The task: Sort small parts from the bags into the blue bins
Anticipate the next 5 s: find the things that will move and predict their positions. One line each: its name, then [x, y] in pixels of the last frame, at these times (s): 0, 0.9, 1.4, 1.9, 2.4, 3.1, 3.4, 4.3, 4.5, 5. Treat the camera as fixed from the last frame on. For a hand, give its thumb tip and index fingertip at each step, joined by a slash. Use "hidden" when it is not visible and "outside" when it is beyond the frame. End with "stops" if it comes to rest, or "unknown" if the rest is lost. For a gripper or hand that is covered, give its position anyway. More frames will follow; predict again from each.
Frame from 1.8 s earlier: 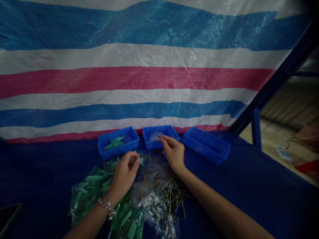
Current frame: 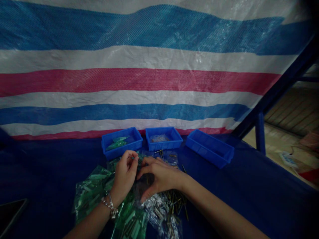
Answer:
small clear bag with brass pins: [144, 189] [141, 171] [146, 160] [142, 154] [120, 138] [120, 142] stops
left hand: [139, 158]/[138, 158] [140, 158]/[141, 159] [147, 162]/[148, 164] [142, 154]/[142, 154] [115, 143]/[118, 134] [122, 147]/[122, 140] [143, 159]/[146, 152] [144, 167]/[147, 165] [144, 167]/[148, 166] [143, 168]/[149, 168]
right hand: [143, 203]/[137, 182] [142, 162]/[144, 164] [150, 151]/[152, 154] [153, 149]/[151, 156] [153, 148]/[151, 156] [151, 151]/[151, 158] [153, 149]/[152, 156] [149, 168]/[152, 159] [149, 167]/[152, 163] [151, 174]/[152, 162]

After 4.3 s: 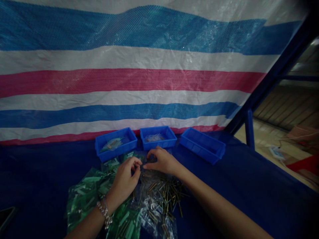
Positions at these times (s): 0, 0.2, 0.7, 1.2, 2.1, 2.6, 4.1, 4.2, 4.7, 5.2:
small clear bag with brass pins: [150, 175] [150, 175] [148, 172] [149, 168] [145, 168] [144, 168] [144, 168] [144, 168] [145, 169] [146, 170]
left hand: [139, 168]/[142, 165] [138, 168]/[143, 166] [138, 169]/[143, 168] [139, 169]/[144, 168] [142, 164]/[143, 169] [140, 160]/[141, 167] [139, 161]/[139, 167] [140, 161]/[139, 167] [141, 164]/[141, 169] [144, 167]/[143, 173]
right hand: [144, 168]/[148, 159] [144, 167]/[147, 163] [146, 174]/[147, 163] [151, 159]/[148, 161] [141, 158]/[139, 161] [142, 158]/[141, 161] [142, 158]/[142, 159] [142, 158]/[142, 160] [141, 159]/[142, 161] [141, 160]/[144, 164]

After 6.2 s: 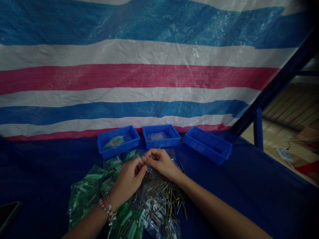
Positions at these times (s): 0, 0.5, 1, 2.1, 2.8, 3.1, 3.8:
small clear bag with brass pins: [149, 169] [149, 169] [149, 169] [147, 168] [147, 167] [149, 154] [157, 137]
left hand: [146, 167]/[145, 172] [146, 166]/[144, 173] [146, 167]/[144, 173] [143, 162]/[143, 166] [143, 161]/[144, 161] [140, 158]/[141, 159] [140, 160]/[141, 159]
right hand: [143, 158]/[145, 162] [143, 159]/[145, 162] [143, 159]/[145, 162] [141, 162]/[143, 159] [144, 156]/[144, 157] [149, 147]/[149, 146] [150, 144]/[149, 132]

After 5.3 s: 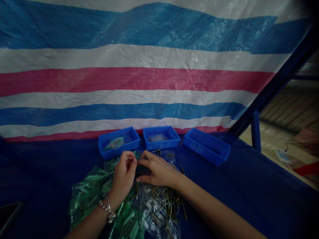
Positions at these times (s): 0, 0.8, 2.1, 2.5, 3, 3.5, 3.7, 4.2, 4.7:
left hand: [136, 159]/[135, 159] [138, 161]/[138, 161] [143, 168]/[145, 169] stops
right hand: [138, 182]/[134, 165] [138, 177]/[139, 165] [141, 174]/[141, 169] [141, 174]/[141, 169] [142, 172]/[142, 168] [140, 173]/[141, 168] [141, 173]/[141, 168] [141, 172]/[141, 167] [141, 172]/[137, 160]

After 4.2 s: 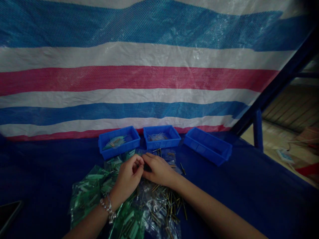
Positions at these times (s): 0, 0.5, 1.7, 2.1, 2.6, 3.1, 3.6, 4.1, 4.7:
small clear bag with brass pins: hidden hidden [146, 185] [146, 185] [148, 177] [148, 171] [145, 161] [144, 162] [143, 164]
right hand: [142, 172]/[141, 166] [141, 171]/[137, 160] [141, 172]/[138, 162] [145, 184]/[143, 167] [145, 176]/[144, 169] [150, 166]/[144, 161] [149, 152]/[148, 147] [147, 156]/[147, 150] [144, 163]/[148, 162]

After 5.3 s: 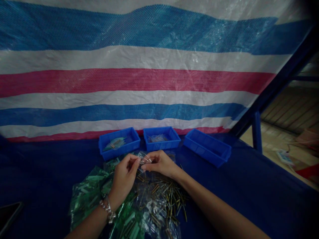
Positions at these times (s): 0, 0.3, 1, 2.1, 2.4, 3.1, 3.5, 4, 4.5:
small clear bag with brass pins: [143, 164] [143, 164] [153, 143] [157, 139] stops
left hand: [141, 160]/[141, 163] [141, 159]/[142, 162] [139, 158]/[141, 160] [147, 167]/[149, 172] stops
right hand: [142, 170]/[142, 166] [143, 167]/[145, 167] [150, 148]/[151, 147] [147, 152]/[144, 148] [146, 155]/[142, 149] [146, 157]/[141, 152] [144, 158]/[141, 155] [146, 155]/[144, 156] [147, 155]/[143, 154]

